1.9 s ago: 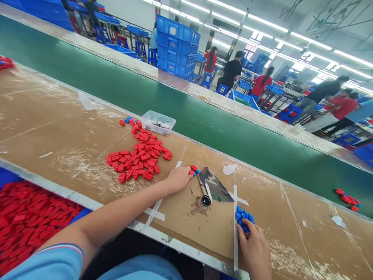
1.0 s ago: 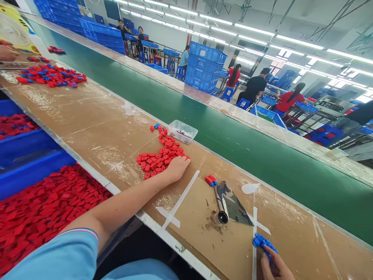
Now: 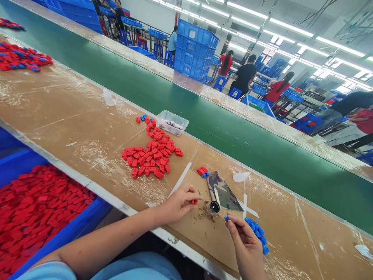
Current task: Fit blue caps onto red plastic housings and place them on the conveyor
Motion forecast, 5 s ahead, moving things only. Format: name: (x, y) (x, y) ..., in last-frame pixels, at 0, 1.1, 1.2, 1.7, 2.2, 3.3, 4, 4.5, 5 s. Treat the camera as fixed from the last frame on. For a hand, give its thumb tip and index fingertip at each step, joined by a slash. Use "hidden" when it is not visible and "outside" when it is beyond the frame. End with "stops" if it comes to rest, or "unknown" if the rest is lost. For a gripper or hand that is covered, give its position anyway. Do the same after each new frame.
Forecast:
red plastic housing: (194, 201) (198, 206) (198, 205) (199, 209) (197, 216) hidden (192, 172) stops
blue plastic cap: (227, 219) (217, 208) (219, 207) (206, 212) (202, 218) hidden (195, 173) (198, 169) (198, 169)
red plastic housing: (179, 152) (179, 152) (179, 152) (179, 152) (179, 152) (179, 152) (179, 152) (181, 165) (184, 183)
left hand: (193, 204)/(203, 201) (197, 209)/(203, 206) (197, 210)/(203, 207) (197, 213)/(202, 210) (198, 218)/(199, 219) unknown
right hand: (228, 223)/(227, 217) (220, 210)/(215, 202) (220, 210)/(216, 202) (208, 217)/(207, 211) (203, 221)/(201, 218) unknown

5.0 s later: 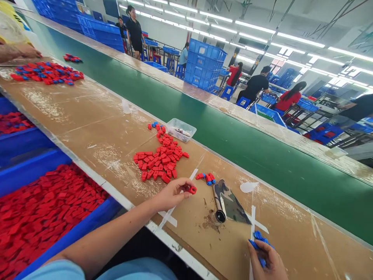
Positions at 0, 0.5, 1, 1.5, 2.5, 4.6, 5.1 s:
red plastic housing: (191, 189) (202, 208) (201, 213) (202, 214) (200, 220) (207, 204) (202, 179)
blue plastic cap: (253, 244) (234, 230) (226, 217) (223, 217) (206, 223) (211, 207) (207, 182)
red plastic housing: (185, 155) (185, 155) (185, 155) (185, 155) (185, 155) (185, 155) (189, 168)
left hand: (191, 193)/(194, 188) (199, 214)/(205, 209) (199, 217)/(207, 215) (201, 218)/(207, 215) (203, 225)/(205, 223) (205, 210)/(202, 212) (186, 157)/(189, 158)
right hand: (249, 243)/(252, 242) (234, 235)/(232, 225) (228, 220)/(225, 215) (225, 221)/(223, 214) (207, 227)/(206, 221) (242, 246)/(241, 234) unknown

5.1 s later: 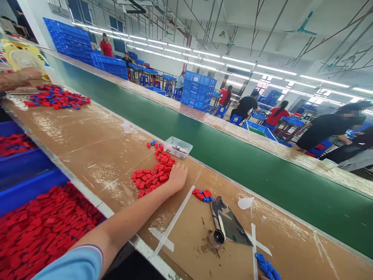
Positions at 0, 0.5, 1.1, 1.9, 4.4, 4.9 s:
red plastic housing: (187, 185) (191, 202) (193, 227) (202, 240) (196, 197) (192, 197)
blue plastic cap: hidden hidden (229, 242) (223, 240) (198, 202) (196, 200)
left hand: (183, 174)/(187, 175) (190, 205)/(194, 205) (194, 232)/(196, 233) (202, 249)/(209, 241) (192, 201)/(196, 195) (174, 193)/(174, 194)

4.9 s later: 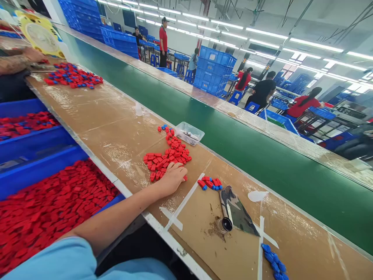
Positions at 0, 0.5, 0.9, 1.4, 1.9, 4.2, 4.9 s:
red plastic housing: (184, 178) (194, 201) (198, 208) (210, 222) (209, 223) hidden (209, 188)
blue plastic cap: hidden (260, 268) (244, 249) (239, 230) (232, 223) hidden (212, 192)
left hand: (183, 178)/(183, 179) (191, 204)/(197, 205) (198, 211)/(202, 213) (208, 227)/(216, 224) (207, 229)/(212, 227) outside (203, 190)/(206, 186)

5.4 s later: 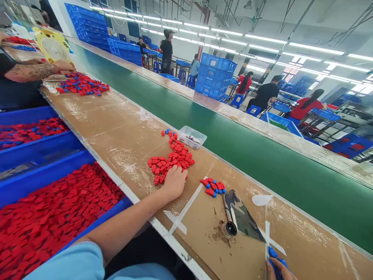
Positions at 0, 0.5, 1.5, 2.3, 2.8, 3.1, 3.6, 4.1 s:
red plastic housing: hidden (196, 191) (210, 226) (213, 226) (212, 232) (210, 238) (216, 267) hidden
blue plastic cap: hidden hidden (236, 231) (232, 239) (218, 239) (215, 246) (219, 277) hidden
left hand: (182, 179)/(184, 176) (198, 196)/(197, 194) (209, 230)/(218, 228) (212, 233)/(215, 231) (212, 237)/(215, 237) (211, 241)/(213, 245) (213, 274)/(224, 279) outside

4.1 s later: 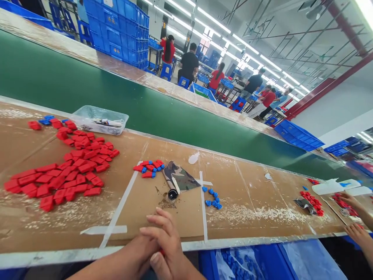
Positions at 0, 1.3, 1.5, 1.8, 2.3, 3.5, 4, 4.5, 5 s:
red plastic housing: hidden (98, 194) (113, 198) (129, 203) (154, 211) (157, 208) (157, 211) (155, 216) (160, 223)
blue plastic cap: hidden hidden (200, 197) (187, 196) (176, 193) (180, 197) (162, 210) (162, 215) (163, 223)
left hand: (158, 261)/(176, 250) (93, 199)/(101, 198) (108, 203)/(113, 198) (124, 207)/(129, 204) (151, 216)/(155, 214) (156, 213)/(161, 210) (158, 215)/(162, 210) (157, 218)/(159, 219) (160, 227)/(160, 230)

